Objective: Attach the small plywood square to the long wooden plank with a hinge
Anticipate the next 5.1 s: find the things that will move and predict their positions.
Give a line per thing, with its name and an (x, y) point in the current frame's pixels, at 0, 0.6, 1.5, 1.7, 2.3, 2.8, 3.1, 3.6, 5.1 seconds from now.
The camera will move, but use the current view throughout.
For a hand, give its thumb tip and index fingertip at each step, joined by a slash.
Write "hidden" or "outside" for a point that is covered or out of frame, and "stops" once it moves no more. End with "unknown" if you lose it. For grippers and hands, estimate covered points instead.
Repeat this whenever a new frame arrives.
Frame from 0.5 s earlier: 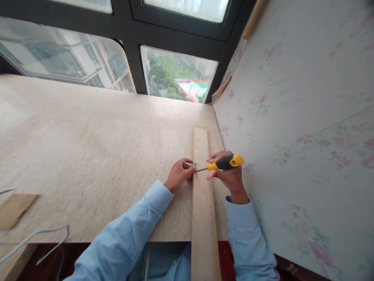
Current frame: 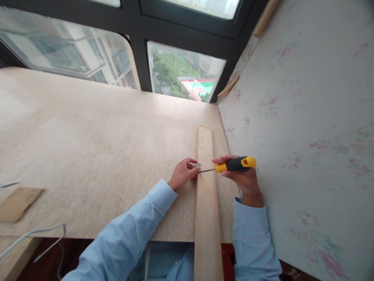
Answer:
yellow and black screwdriver: (233, 165) (235, 164) (228, 158) (228, 164) stops
right hand: (221, 174)/(223, 158) (228, 171)/(226, 152) (226, 165)/(230, 150) (217, 171)/(226, 159) (211, 171)/(219, 162) (217, 169)/(222, 157) (219, 172)/(224, 158) (212, 170)/(222, 162) (212, 174)/(222, 161)

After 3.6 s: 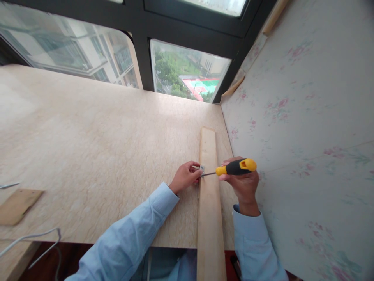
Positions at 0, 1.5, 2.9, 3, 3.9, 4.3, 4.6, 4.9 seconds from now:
yellow and black screwdriver: (234, 168) (235, 169) (237, 169) (237, 168) (238, 157) (231, 158) (228, 160) (226, 165)
left hand: (204, 172)/(202, 167) (203, 172)/(201, 168) (203, 172)/(201, 168) (204, 172)/(201, 168) (203, 171)/(201, 167) (200, 169)/(199, 166) (202, 172)/(198, 166) (200, 178)/(199, 173)
right hand: (217, 175)/(227, 166) (218, 179)/(228, 166) (220, 177)/(225, 163) (229, 178)/(228, 155) (237, 155)/(238, 158) (228, 155)/(229, 158) (224, 155)/(225, 159) (221, 161)/(225, 163)

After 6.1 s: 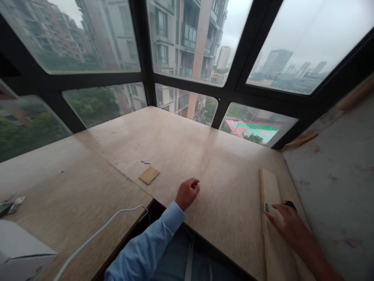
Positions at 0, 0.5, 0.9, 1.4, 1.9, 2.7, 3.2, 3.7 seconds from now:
small plywood square: (149, 176) (147, 176) (149, 175) (175, 173) (239, 193) (245, 196) (247, 198) (251, 199)
left hand: (202, 190)/(204, 188) (150, 181)/(140, 171) (152, 179)/(142, 168) (177, 181)/(167, 163) (244, 202)/(236, 181) (245, 203)/(247, 186) (247, 204)/(249, 187) (252, 207)/(253, 189)
right hand: (268, 213)/(267, 209) (253, 207)/(255, 200) (257, 209)/(257, 201) (257, 208)/(257, 200) (258, 210)/(257, 195) (259, 214)/(256, 202) (259, 211)/(255, 199) (262, 209)/(259, 196)

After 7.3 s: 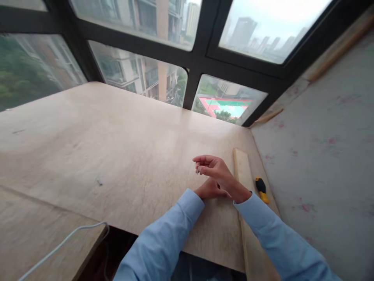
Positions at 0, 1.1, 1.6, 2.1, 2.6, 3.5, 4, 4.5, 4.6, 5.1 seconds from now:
silver screw: (197, 170) (246, 182) (245, 183) (245, 183) (244, 184) (242, 185) stops
left hand: (228, 193)/(230, 177) (234, 197)/(229, 177) (237, 192)/(231, 178) (241, 188)/(232, 180) stops
right hand: (198, 169)/(194, 161) (244, 181)/(244, 177) (244, 181)/(244, 176) (245, 181)/(244, 177) (244, 181)/(244, 177) (244, 185)/(240, 185) (242, 186)/(241, 187) (245, 186)/(242, 185) (246, 186)/(242, 185) (269, 182)/(267, 180)

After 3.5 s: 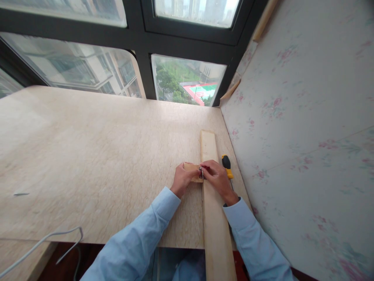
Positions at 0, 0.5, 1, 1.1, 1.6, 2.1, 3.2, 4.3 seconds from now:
yellow and black screwdriver: (227, 167) (227, 167) (227, 167) (227, 167) (227, 167) (229, 163) (243, 139) (228, 146)
right hand: (203, 167)/(199, 168) (201, 169)/(201, 170) (203, 168)/(202, 168) (203, 168)/(202, 167) (231, 159)/(231, 156) (226, 161)/(225, 160) (239, 147)/(237, 130) (224, 152)/(223, 140)

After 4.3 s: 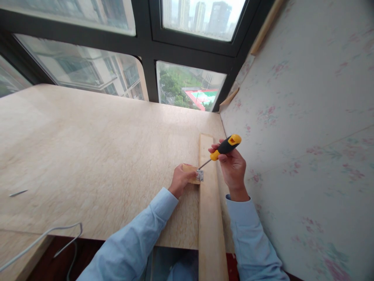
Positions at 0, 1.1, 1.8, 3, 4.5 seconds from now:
yellow and black screwdriver: (224, 148) (218, 154) (228, 150) (221, 147) (222, 148)
right hand: (220, 154)/(220, 143) (211, 161)/(217, 152) (221, 155)/(225, 149) (209, 157)/(213, 149) (218, 155)/(214, 144)

